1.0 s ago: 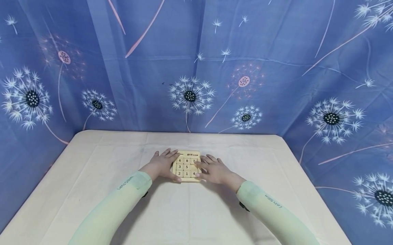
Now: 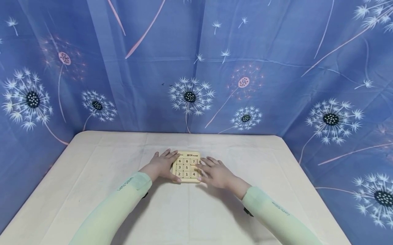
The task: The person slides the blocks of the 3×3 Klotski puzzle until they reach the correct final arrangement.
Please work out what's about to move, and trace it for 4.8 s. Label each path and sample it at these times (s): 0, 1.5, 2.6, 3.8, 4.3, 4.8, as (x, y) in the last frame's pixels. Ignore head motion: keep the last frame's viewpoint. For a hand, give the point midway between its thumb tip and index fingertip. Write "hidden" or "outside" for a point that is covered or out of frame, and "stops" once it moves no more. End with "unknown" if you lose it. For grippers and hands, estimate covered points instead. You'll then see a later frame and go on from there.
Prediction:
right hand: (199, 171) (199, 184) (198, 183) (198, 178) unknown

